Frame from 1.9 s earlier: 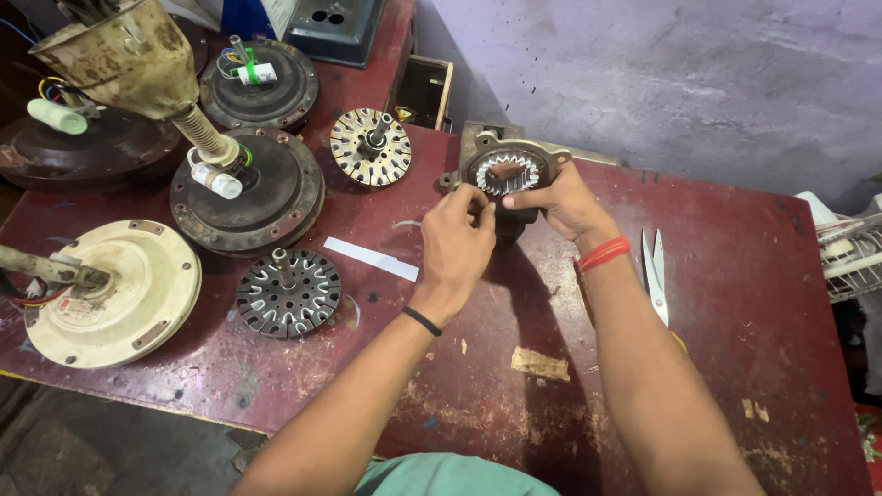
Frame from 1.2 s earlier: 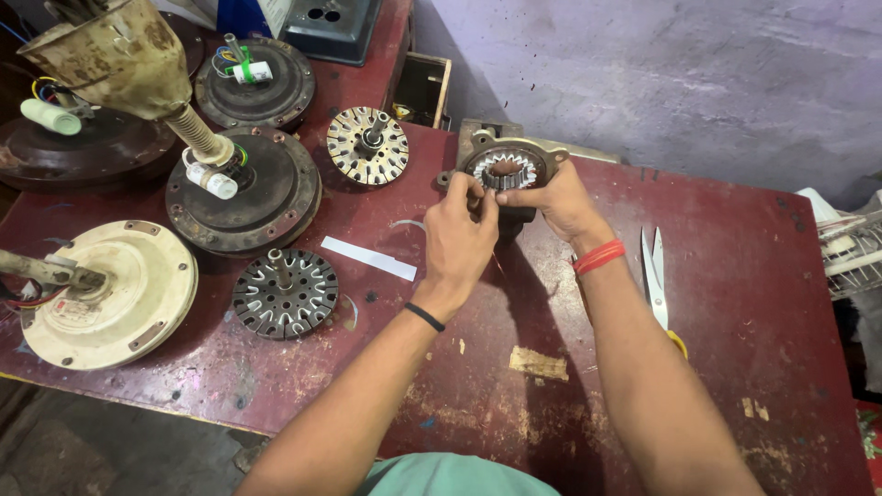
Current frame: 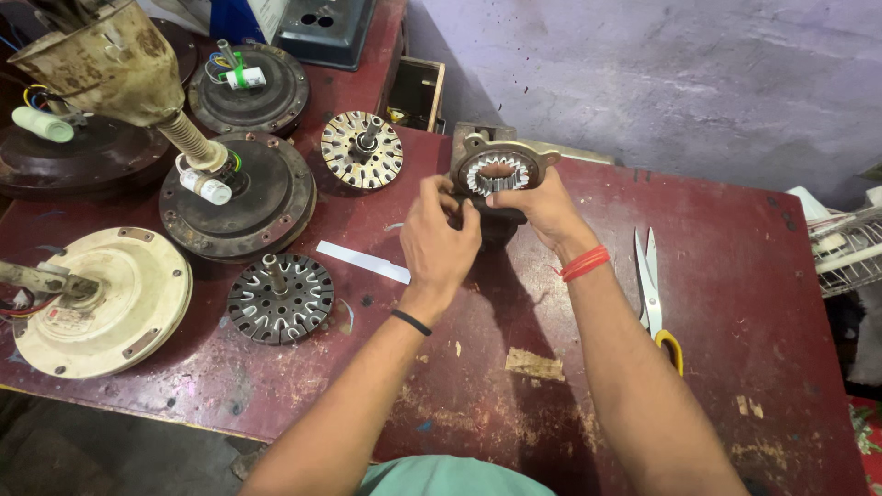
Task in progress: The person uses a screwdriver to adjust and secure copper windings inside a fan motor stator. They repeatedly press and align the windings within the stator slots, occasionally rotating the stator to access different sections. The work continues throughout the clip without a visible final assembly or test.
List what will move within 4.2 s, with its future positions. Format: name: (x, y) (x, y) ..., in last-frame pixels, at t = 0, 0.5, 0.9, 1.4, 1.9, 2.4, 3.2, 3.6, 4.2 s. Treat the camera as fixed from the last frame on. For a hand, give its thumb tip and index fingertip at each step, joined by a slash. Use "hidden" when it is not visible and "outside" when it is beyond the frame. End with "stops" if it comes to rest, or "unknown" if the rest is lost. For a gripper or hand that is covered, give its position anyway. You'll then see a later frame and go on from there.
thin copper wire: hidden (467, 257) (467, 254) (460, 257) (459, 266) (476, 275) (479, 241) (481, 224) (474, 232)
left hand: (469, 203)/(449, 187) (479, 196)/(470, 149) (479, 196)/(478, 159) (481, 195)/(484, 162) (478, 196)/(483, 166) (472, 196)/(468, 143) (480, 193)/(480, 163) stops
right hand: (491, 205)/(487, 172) (492, 202)/(486, 173) (494, 203)/(491, 174) (493, 197)/(495, 170) (493, 198)/(502, 168) (521, 223)/(529, 215) (482, 220)/(486, 196) (460, 229)/(474, 221) (471, 235)/(466, 235)

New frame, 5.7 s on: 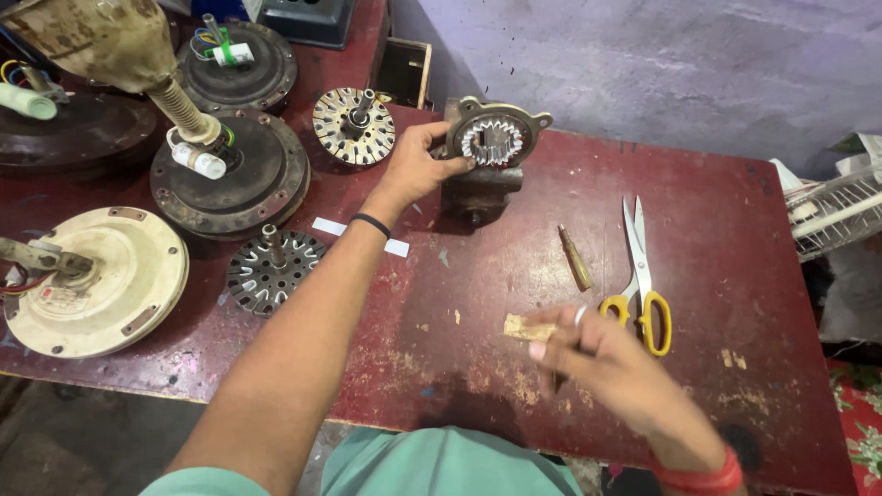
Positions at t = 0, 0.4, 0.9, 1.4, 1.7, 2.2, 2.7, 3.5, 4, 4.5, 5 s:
thin copper wire: (475, 204) (480, 203) (555, 345) (524, 353) (510, 297) (473, 238) (524, 309) (531, 342) (498, 228) (512, 209) (511, 256)
left hand: (472, 165)/(473, 139) (475, 165)/(476, 138) (475, 167)/(475, 136) (503, 358)/(529, 352) (512, 284)/(525, 309) (470, 191)/(501, 199) (517, 311)/(525, 332) (505, 332)/(542, 345) (489, 235)/(502, 264) (512, 219)/(528, 237) (502, 220)/(520, 220)
right hand: (540, 352)/(526, 341) (583, 461)/(578, 477) (591, 381)/(555, 396) (563, 294)/(544, 304) (553, 221)/(515, 230) (478, 346)/(461, 338) (533, 229)/(533, 207) (545, 270)/(527, 285) (509, 366)/(489, 352) (491, 419)/(489, 442) (550, 289)/(538, 309)

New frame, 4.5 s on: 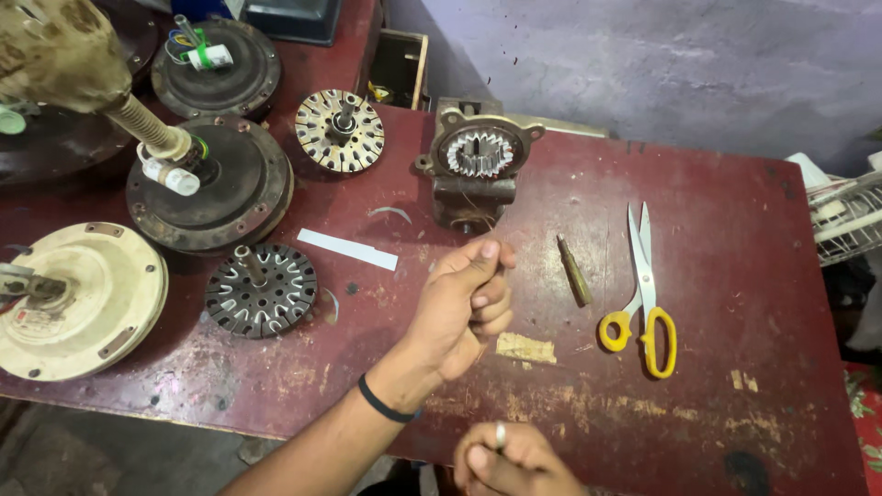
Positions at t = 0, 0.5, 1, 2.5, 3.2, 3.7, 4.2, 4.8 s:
thin copper wire: (491, 231) (490, 282) (449, 224) (368, 315) (400, 311) (458, 201) (476, 184) (471, 191)
left hand: (488, 244)/(504, 264) (482, 241)/(501, 240) (460, 257)/(466, 270) (422, 168)/(455, 147) (444, 176)/(457, 157) (456, 180)/(455, 154) stops
right hand: (469, 454)/(468, 477) (527, 321)/(515, 342) (440, 402)/(434, 425) (452, 186)/(456, 181) (453, 185)/(455, 178) (469, 219)/(469, 215) (490, 187)/(498, 187) (480, 202)/(488, 196)

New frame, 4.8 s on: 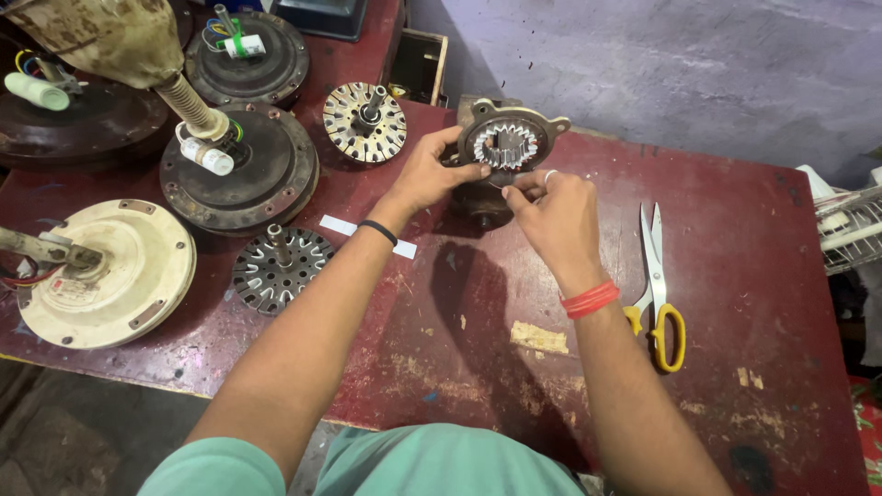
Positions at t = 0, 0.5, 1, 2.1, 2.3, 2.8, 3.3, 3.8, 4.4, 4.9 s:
thin copper wire: (499, 179) (501, 176) (504, 173) (494, 167) (490, 160) (490, 154) (490, 165) (488, 165) (481, 168) (495, 160)
left hand: (486, 173)/(488, 144) (488, 179)/(489, 150) (487, 171)/(486, 146) (487, 169)/(487, 144) (478, 173)/(486, 151) (472, 100)/(481, 123) (471, 106)/(476, 120) (452, 131)/(484, 139) (501, 130)/(489, 132) (493, 140)/(500, 143)
right hand: (509, 189)/(517, 185) (509, 169)/(517, 168) (518, 172)/(526, 172) (498, 167)/(499, 167) (495, 161)/(496, 158) (492, 156)/(495, 151) (488, 172)/(491, 170) (483, 171)/(488, 168) (479, 178)/(486, 171) (494, 166)/(498, 168)

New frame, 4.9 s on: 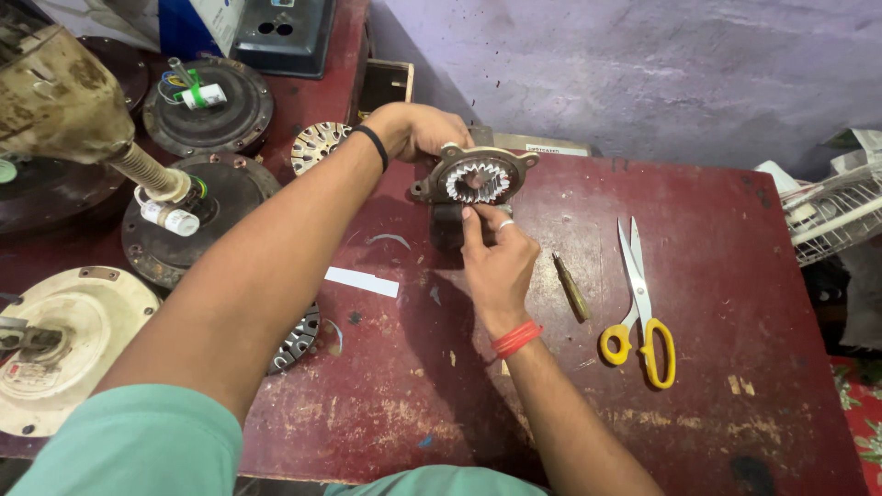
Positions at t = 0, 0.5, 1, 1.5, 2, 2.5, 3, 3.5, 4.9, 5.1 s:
thin copper wire: (469, 204) (472, 200) (469, 200) (459, 205) (452, 211) (439, 204) (452, 224) (462, 299) hidden hidden
left hand: (466, 178)/(473, 179) (473, 182)/(457, 172) (470, 180)/(452, 171) (468, 171)/(453, 168) (465, 173)/(454, 171) (424, 149)/(427, 155) (449, 210)/(435, 210) (449, 212)/(439, 217) (470, 224)/(471, 207) (472, 226)/(470, 207)
right hand: (468, 211)/(473, 210) (469, 204)/(473, 212) (466, 206)/(472, 212) (458, 212)/(459, 211) (449, 217)/(450, 214) (447, 223)/(449, 219) (450, 228)/(451, 225) (509, 218)/(507, 211) (511, 103)/(500, 173) (514, 106)/(489, 168)

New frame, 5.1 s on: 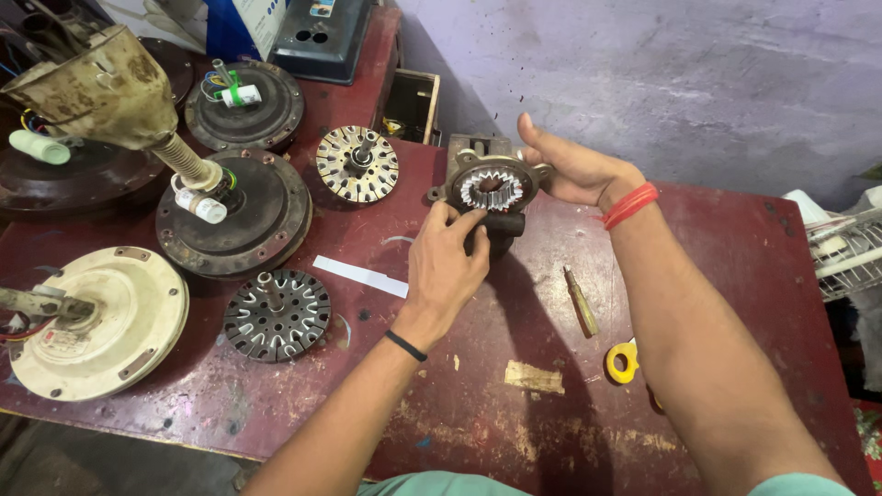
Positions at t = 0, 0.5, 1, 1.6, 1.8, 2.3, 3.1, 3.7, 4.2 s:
thin copper wire: hidden (487, 284) (484, 293) (486, 288) (487, 290) (480, 291) (459, 275) stops
left hand: (483, 230)/(482, 211) (478, 220)/(477, 212) (474, 219)/(469, 219) (464, 225)/(458, 216) (465, 224)/(457, 215) (462, 229)/(456, 218) (473, 211)/(468, 166) (473, 213)/(473, 180) (471, 212)/(474, 184)
right hand: (532, 118)/(504, 177) (504, 222)/(488, 177) (483, 215)/(482, 186) (477, 218)/(477, 185) (479, 218)/(480, 186) (477, 216)/(478, 188) (485, 215)/(486, 189) stops

